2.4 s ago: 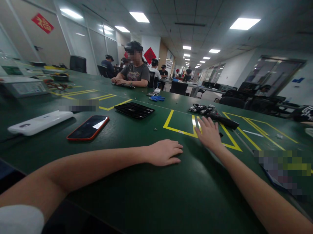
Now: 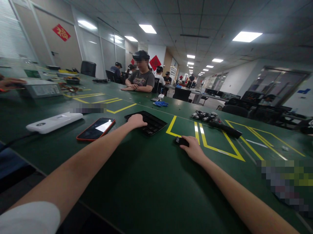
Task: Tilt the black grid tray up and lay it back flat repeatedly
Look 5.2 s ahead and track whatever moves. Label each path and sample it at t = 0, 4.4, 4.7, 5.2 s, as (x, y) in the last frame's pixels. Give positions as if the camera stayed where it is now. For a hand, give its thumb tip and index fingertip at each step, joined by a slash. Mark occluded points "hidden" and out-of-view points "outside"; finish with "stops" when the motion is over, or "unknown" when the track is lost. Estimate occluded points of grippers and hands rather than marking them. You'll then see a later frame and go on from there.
black grid tray: (147, 123) hidden (139, 118) (139, 118)
small black clamp holder: (183, 142) (215, 140) (218, 144) (218, 144)
right hand: (182, 145)/(181, 137) (209, 138)/(215, 134) (189, 138)/(193, 129) (175, 147)/(174, 140)

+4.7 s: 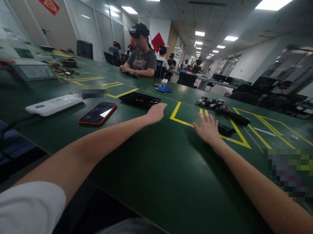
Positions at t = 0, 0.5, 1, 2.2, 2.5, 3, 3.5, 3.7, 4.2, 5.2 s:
black grid tray: (140, 101) (140, 101) (140, 101) (175, 112) (185, 116) (186, 122) stops
small black clamp holder: (225, 131) (225, 131) (221, 128) (204, 123) hidden hidden hidden hidden hidden hidden
left hand: (160, 110)/(165, 106) (177, 129)/(179, 121) (177, 130)/(178, 126) unknown
right hand: (193, 124)/(198, 115) (178, 132)/(177, 125) (219, 125)/(223, 121) (201, 124)/(203, 122) (182, 125)/(181, 119) (181, 130)/(176, 121) (182, 129)/(176, 115) (182, 128)/(176, 115) (181, 130)/(177, 116) (181, 130)/(176, 117)

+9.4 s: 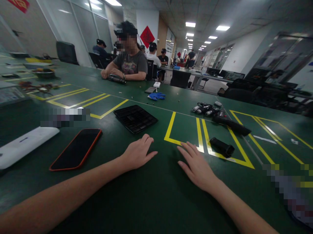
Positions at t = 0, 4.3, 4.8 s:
black grid tray: (135, 119) (197, 172) (178, 148)
left hand: (155, 152)/(153, 143) (176, 156)/(170, 162) (169, 152)/(169, 150)

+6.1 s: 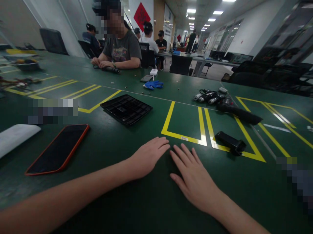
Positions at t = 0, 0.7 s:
left hand: (158, 152)/(171, 146) (160, 152)/(159, 145)
right hand: (172, 172)/(170, 151) (215, 136)/(218, 125)

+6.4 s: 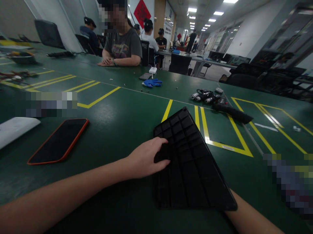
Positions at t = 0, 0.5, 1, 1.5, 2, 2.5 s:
black grid tray: (188, 162) (136, 98) (117, 98) stops
small black clamp holder: hidden (218, 130) (219, 133) (225, 136) (218, 133) (218, 133)
left hand: (168, 162)/(168, 147) (134, 102)/(127, 105) (125, 97)/(126, 99) (141, 129)/(146, 123) (171, 217)/(187, 194) (140, 129)/(137, 130)

